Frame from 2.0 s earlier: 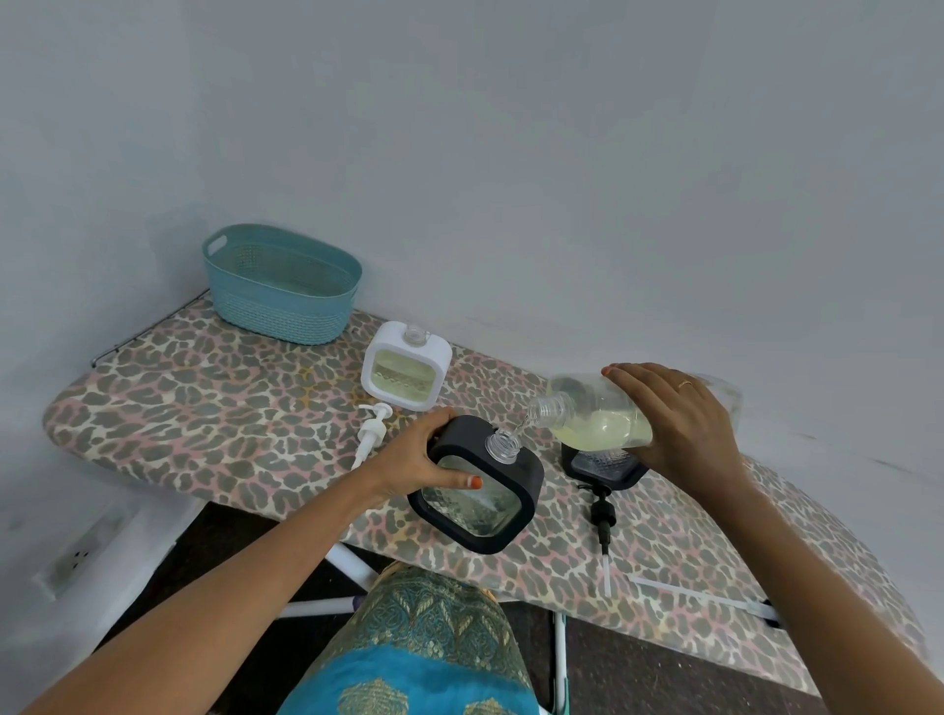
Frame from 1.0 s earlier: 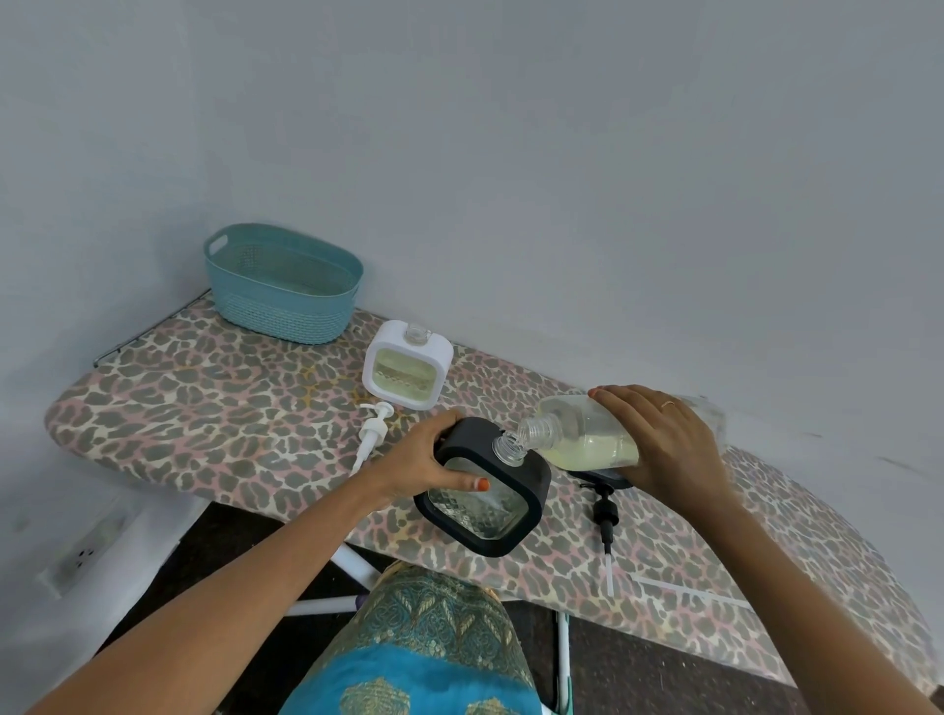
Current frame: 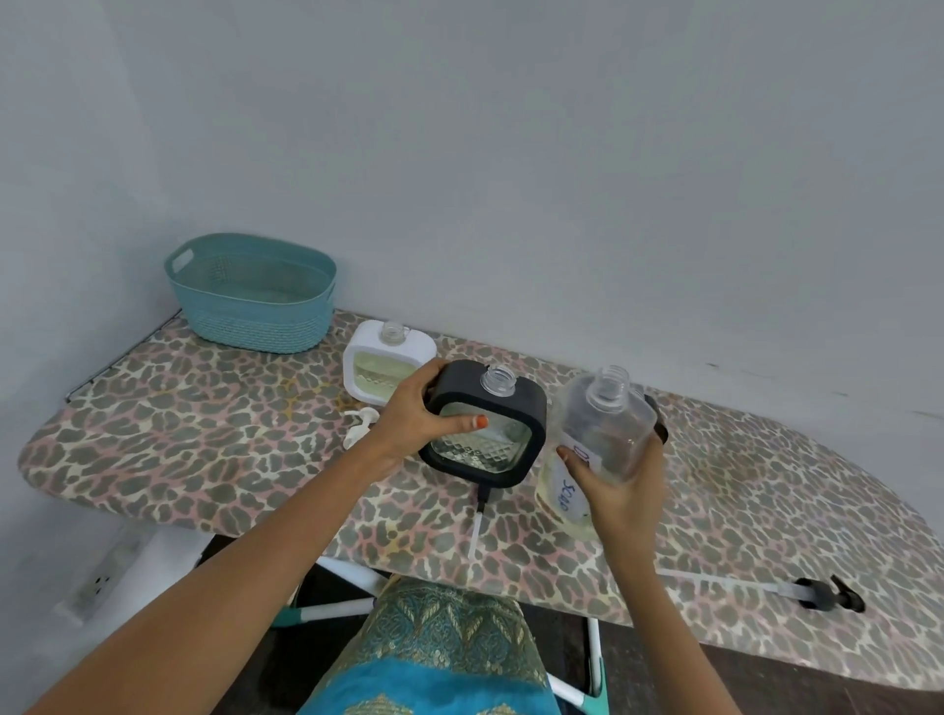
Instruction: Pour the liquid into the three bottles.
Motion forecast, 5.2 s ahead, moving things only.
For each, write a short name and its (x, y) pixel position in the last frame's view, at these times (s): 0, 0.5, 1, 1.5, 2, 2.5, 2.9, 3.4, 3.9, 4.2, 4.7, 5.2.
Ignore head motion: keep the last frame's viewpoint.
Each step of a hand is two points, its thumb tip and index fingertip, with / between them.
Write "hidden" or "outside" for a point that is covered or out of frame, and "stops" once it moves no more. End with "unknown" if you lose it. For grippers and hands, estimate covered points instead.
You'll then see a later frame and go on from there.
clear dish soap bottle: (593, 450) (594, 479) (597, 473) (597, 472) (596, 478) (598, 478) (600, 476) (594, 480) (593, 481) (592, 478) (589, 404) (602, 422)
black square dispenser bottle: (482, 423) (514, 384) (509, 390) stops
black square dispenser bottle: (653, 420) (653, 420) (653, 420) (653, 420) (653, 420) (653, 420) (655, 408) (662, 347) (523, 377) (465, 425) (437, 461) (443, 489)
left hand: (481, 421)/(470, 376) (512, 384)/(502, 344) (514, 394)/(498, 353) (503, 407)/(495, 358) (533, 382)/(518, 324) (617, 419)/(596, 365) (612, 429)/(599, 399) (621, 365)/(595, 323) (505, 382)/(480, 334) (469, 424)/(450, 376) (468, 454)/(452, 406) (480, 477)/(473, 423)
right hand: (560, 448)/(616, 411) (559, 481)/(618, 446) (561, 479)/(630, 443) (556, 478)/(628, 444) (565, 479)/(620, 443) (564, 479)/(626, 444) (571, 474)/(626, 444) (560, 480)/(618, 451) (552, 474)/(618, 443) (560, 473)/(612, 440) (562, 445)/(609, 365) (573, 450)/(590, 381)

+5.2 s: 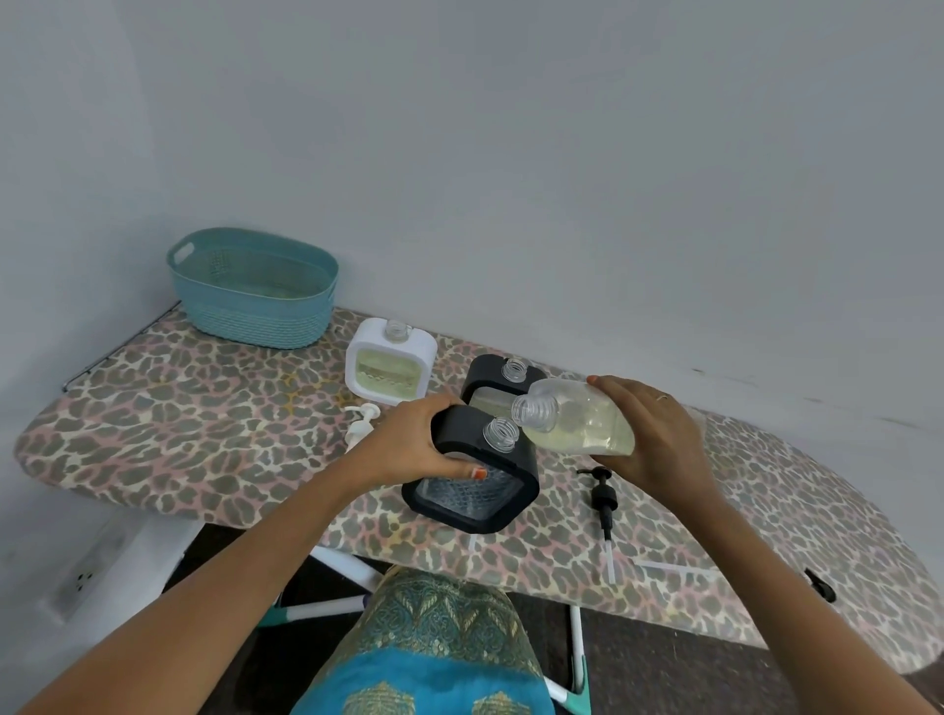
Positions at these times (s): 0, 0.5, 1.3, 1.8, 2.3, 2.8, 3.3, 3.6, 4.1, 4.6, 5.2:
clear dish soap bottle: (602, 419) (612, 417) (623, 414) (631, 409) (637, 405) (641, 404) (647, 401) (650, 401) (654, 398) stops
right hand: (573, 445)/(591, 380) (584, 436)/(593, 377) (602, 435)/(595, 373) (612, 436)/(602, 370) (617, 430)/(605, 365) (619, 430)/(608, 365) (624, 429)/(613, 363) (630, 429)/(616, 363) (631, 429)/(617, 360) (631, 425)/(620, 358) (633, 426)/(621, 354)

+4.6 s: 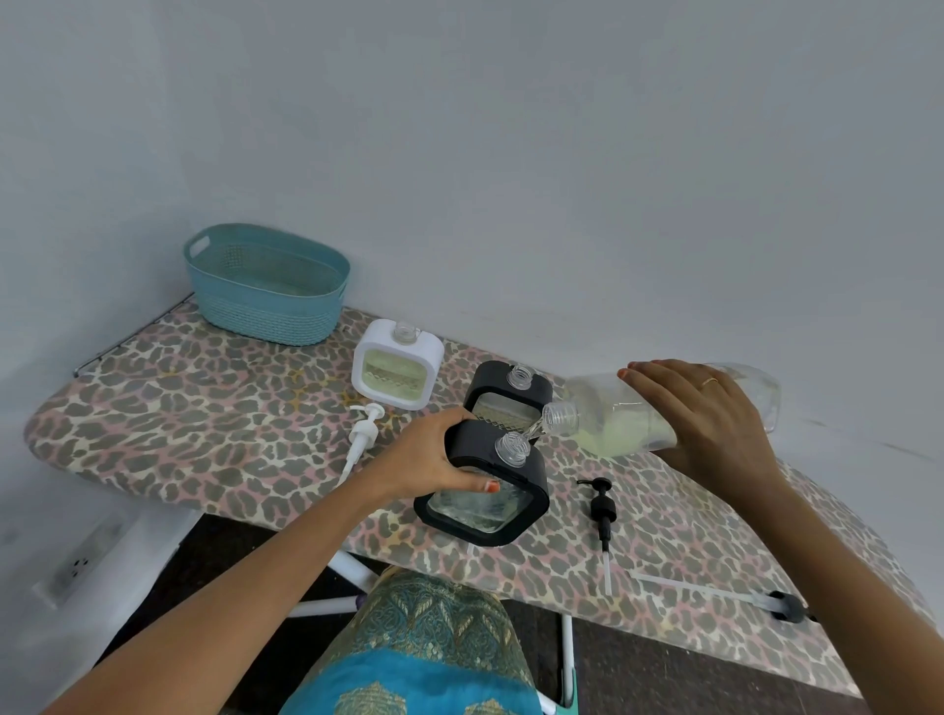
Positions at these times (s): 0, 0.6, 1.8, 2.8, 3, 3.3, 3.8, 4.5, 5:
clear dish soap bottle: (661, 408) (663, 406) (669, 405) (672, 402) (675, 402) (677, 400) stops
right hand: (634, 437)/(627, 370) (636, 438)/(627, 366) (649, 438)/(629, 365) (653, 437)/(632, 365) (653, 435)/(634, 363) (657, 430)/(636, 362) (661, 429)/(635, 363) (669, 429)/(634, 363) (669, 424)/(635, 362)

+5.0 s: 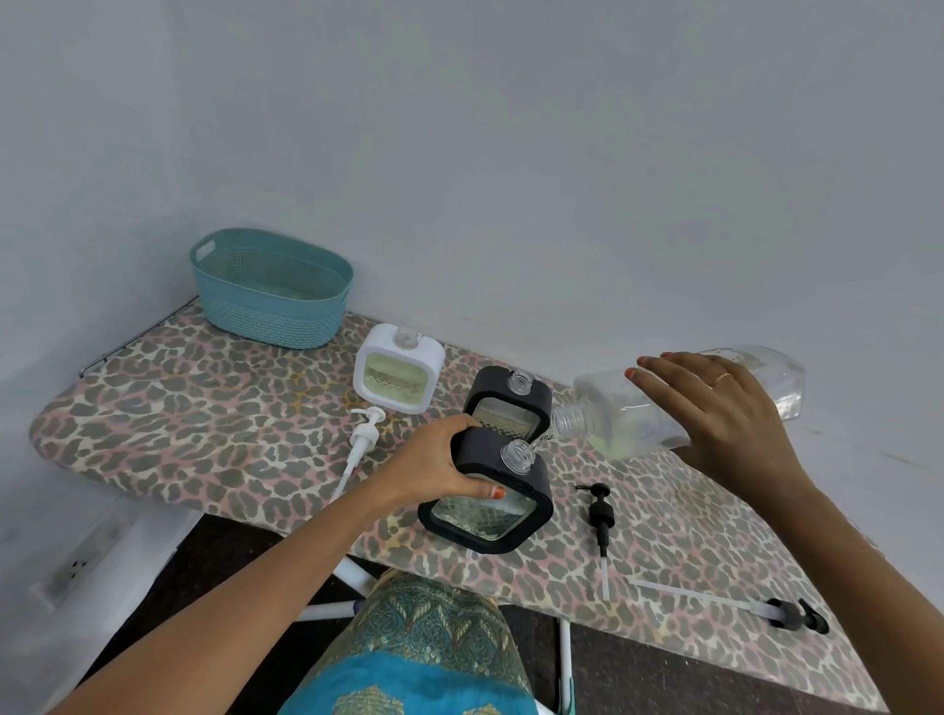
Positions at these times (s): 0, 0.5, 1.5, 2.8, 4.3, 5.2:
clear dish soap bottle: (680, 402) (679, 402) (674, 400) (672, 397) (663, 414) (714, 487)
black square dispenser bottle: (487, 491) (489, 489) (490, 491) (494, 493) (507, 496) (618, 478)
left hand: (502, 492)/(497, 438) (506, 491)/(502, 437) (510, 492)/(505, 437) (513, 494)/(510, 436) (521, 497)/(518, 441) (624, 479)/(613, 429)
right hand: (666, 429)/(633, 368) (666, 431)/(631, 368) (665, 422)/(622, 370) (671, 416)/(615, 373) (663, 432)/(614, 387) (687, 489)/(736, 459)

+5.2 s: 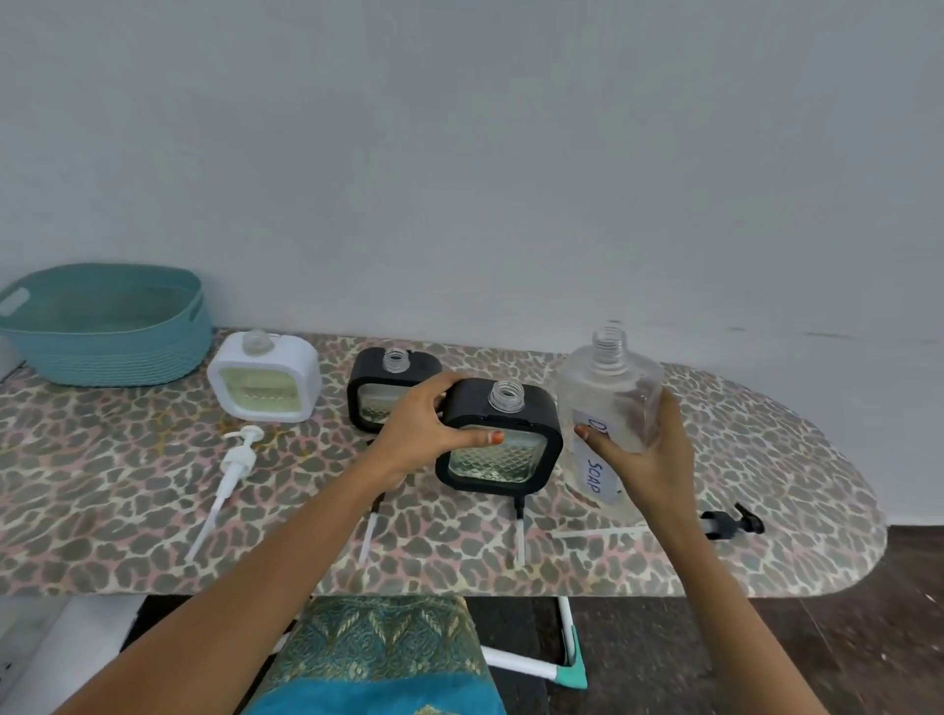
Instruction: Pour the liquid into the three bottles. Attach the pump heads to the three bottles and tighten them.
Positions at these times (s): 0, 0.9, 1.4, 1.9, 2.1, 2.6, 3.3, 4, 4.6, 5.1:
clear dish soap bottle: (608, 419) (654, 405) (648, 390) (645, 391) (645, 391) (610, 408) stops
black square dispenser bottle: (499, 436) (522, 395) (529, 397) stops
white pump head: (238, 461) (238, 461) (238, 461) (238, 461) (238, 461) (238, 461) (238, 461) (235, 460) (260, 403) (238, 223)
left hand: (501, 436)/(485, 386) (522, 395)/(506, 358) (530, 400)/(514, 362) (533, 395)/(504, 352) (536, 392)/(504, 340) (484, 411)/(471, 364) (252, 387)/(224, 338) (265, 363)/(249, 319) (264, 366)/(252, 327) (264, 368)/(253, 327)
right hand: (576, 429)/(623, 383) (625, 395)/(677, 376) (626, 384)/(674, 365) (613, 403)/(669, 379) (626, 403)/(694, 381) (575, 407)/(624, 379) (282, 424)/(318, 395) (219, 448)/(251, 440) (244, 386)/(271, 387) (233, 218)/(256, 207)

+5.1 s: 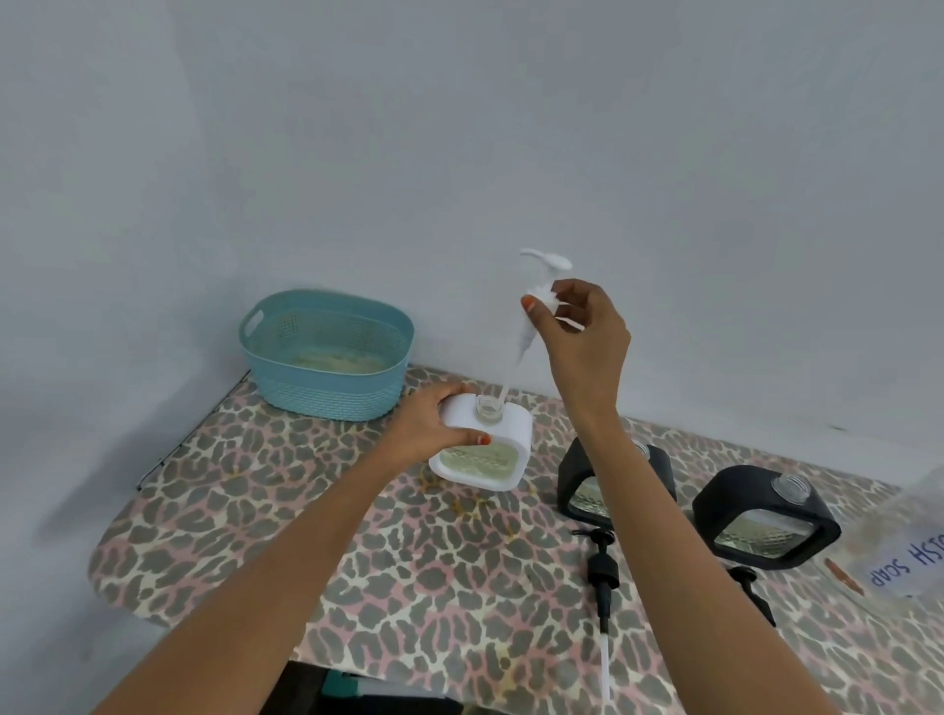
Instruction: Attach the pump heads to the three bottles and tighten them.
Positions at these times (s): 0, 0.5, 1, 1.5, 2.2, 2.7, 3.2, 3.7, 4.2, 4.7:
white pump head: (538, 302) (499, 358) (490, 398) stops
right hand: (529, 294)/(553, 285) (488, 361)/(508, 339) (479, 409)/(495, 385) (486, 414)/(487, 379) (482, 413)/(488, 385) (480, 414)/(484, 388) (479, 412)/(483, 381) (468, 408)/(496, 381) (473, 411)/(501, 391) (478, 413)/(490, 394)

